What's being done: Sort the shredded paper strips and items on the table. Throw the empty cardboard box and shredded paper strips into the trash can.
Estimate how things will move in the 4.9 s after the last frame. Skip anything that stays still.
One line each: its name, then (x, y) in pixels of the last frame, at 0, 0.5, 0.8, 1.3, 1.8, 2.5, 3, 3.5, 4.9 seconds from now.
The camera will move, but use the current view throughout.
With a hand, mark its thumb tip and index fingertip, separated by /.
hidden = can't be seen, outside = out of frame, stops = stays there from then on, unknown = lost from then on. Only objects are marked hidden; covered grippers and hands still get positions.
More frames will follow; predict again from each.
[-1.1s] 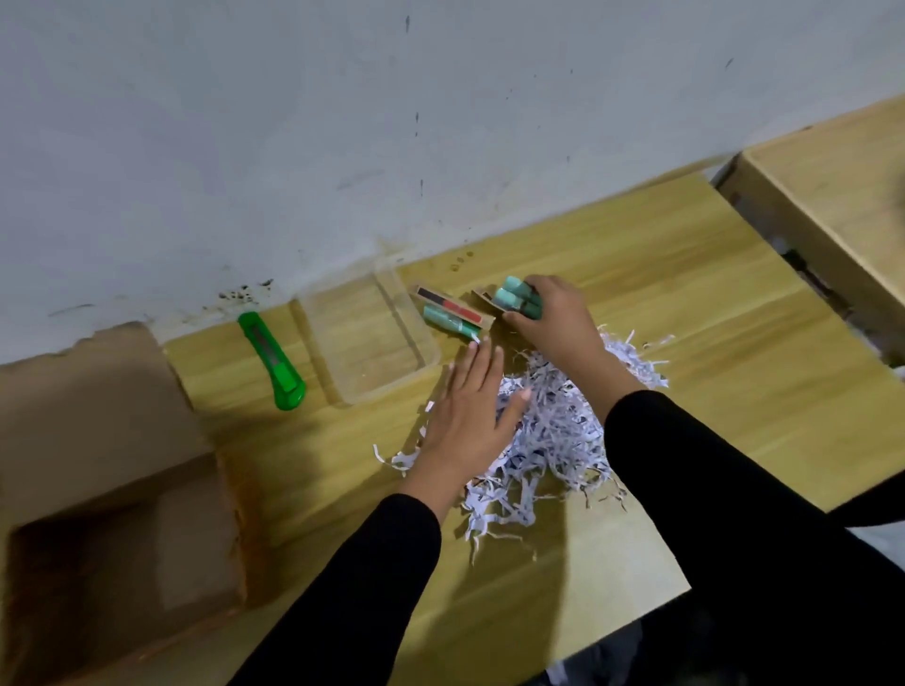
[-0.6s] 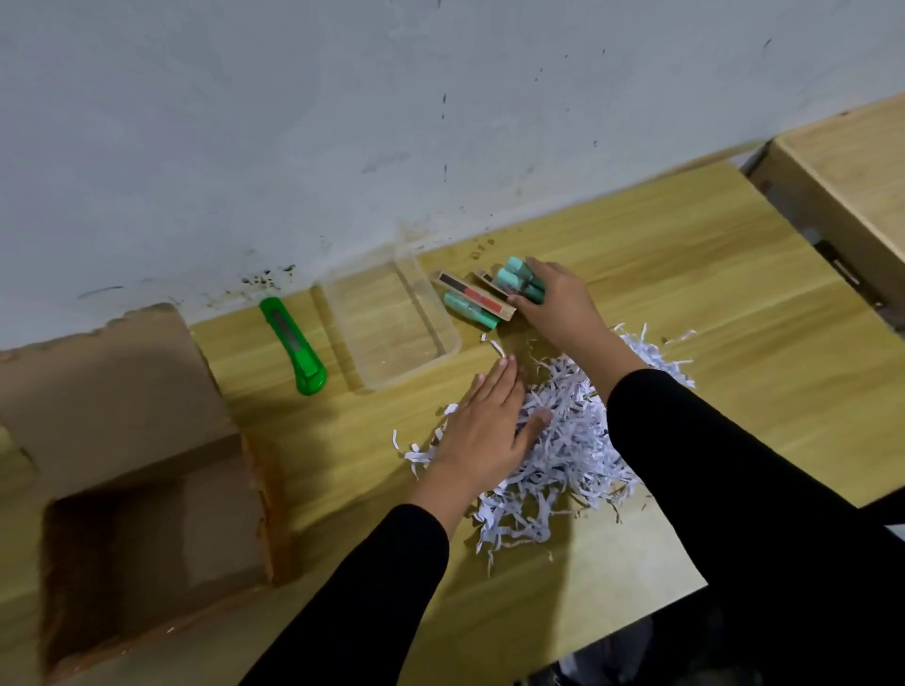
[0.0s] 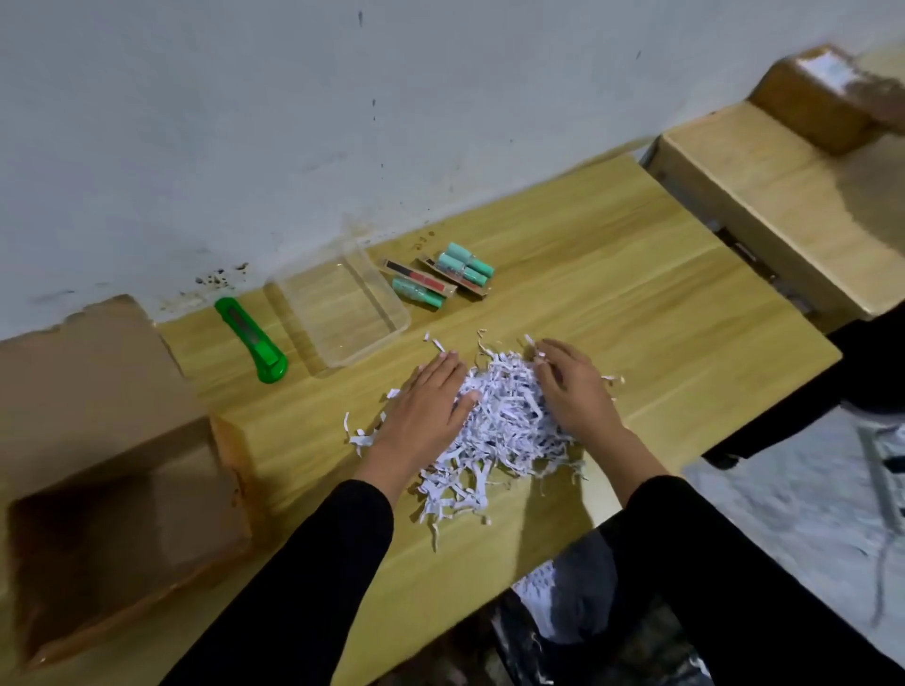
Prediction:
pile of shredded white paper strips: (495, 421) (485, 406) (482, 403) (476, 399) (504, 443) (635, 587) (549, 580) stops
empty brown cardboard box with open lid: (124, 516) (124, 516) (124, 516) (124, 516) (124, 516) (124, 516) (124, 516) (124, 516) (566, 423)
left hand: (475, 390)/(463, 356) (458, 506)/(389, 398) (475, 495)/(434, 376) (472, 446)/(460, 367) (491, 485)/(511, 442) (684, 653)/(704, 591) (701, 620)/(711, 568) (562, 390)/(547, 343) (469, 407)/(471, 349)
right hand: (536, 360)/(534, 345) (509, 494)/(550, 366) (487, 505)/(505, 367) (487, 474)/(472, 363) (514, 501)/(505, 446) outside/(743, 611) (713, 662)/(748, 580) (580, 414)/(592, 346) (660, 460)/(675, 400)

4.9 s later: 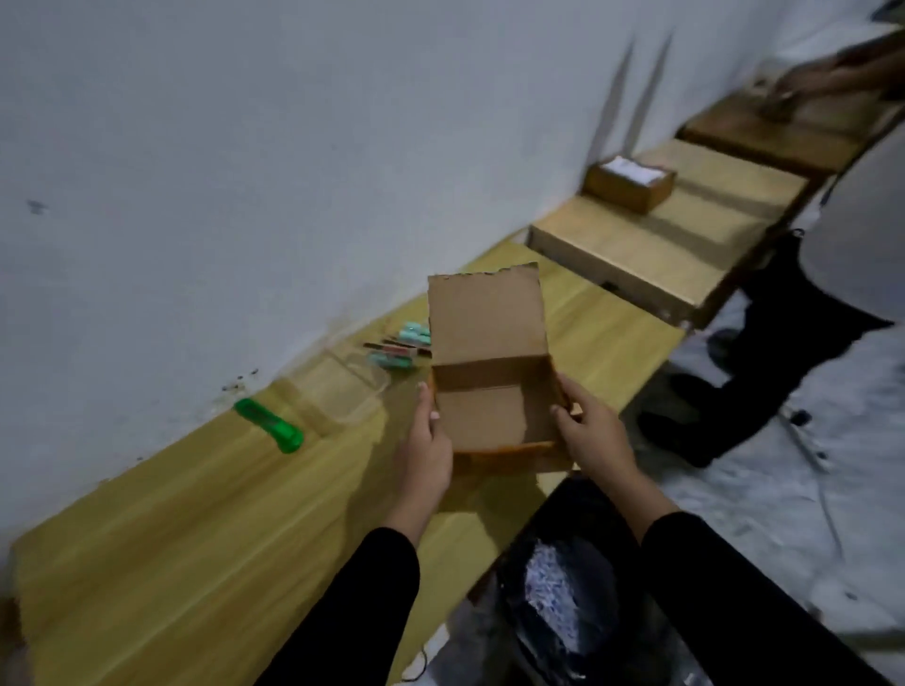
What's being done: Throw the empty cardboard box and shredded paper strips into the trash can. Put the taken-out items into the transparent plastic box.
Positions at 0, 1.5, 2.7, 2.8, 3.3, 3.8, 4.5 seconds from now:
empty brown cardboard box with open lid: (495, 399) (622, 553) hidden hidden hidden hidden hidden
bunch of teal tubes and slim cosmetic packs: (403, 345) (403, 345) (372, 345) (368, 346) (362, 342) (323, 353) (317, 382)
left hand: (435, 409)/(428, 375) (671, 452)/(653, 432) (297, 389)/(271, 377) (301, 387)/(278, 374) (295, 389)/(270, 374) (296, 385)/(271, 370) (293, 391)/(275, 378)
right hand: (554, 404)/(553, 369) (679, 481)/(701, 459) (362, 357)/(379, 317) (359, 362)/(373, 317) (356, 354)/(368, 315) (323, 368)/(328, 319) (328, 395)/(324, 359)

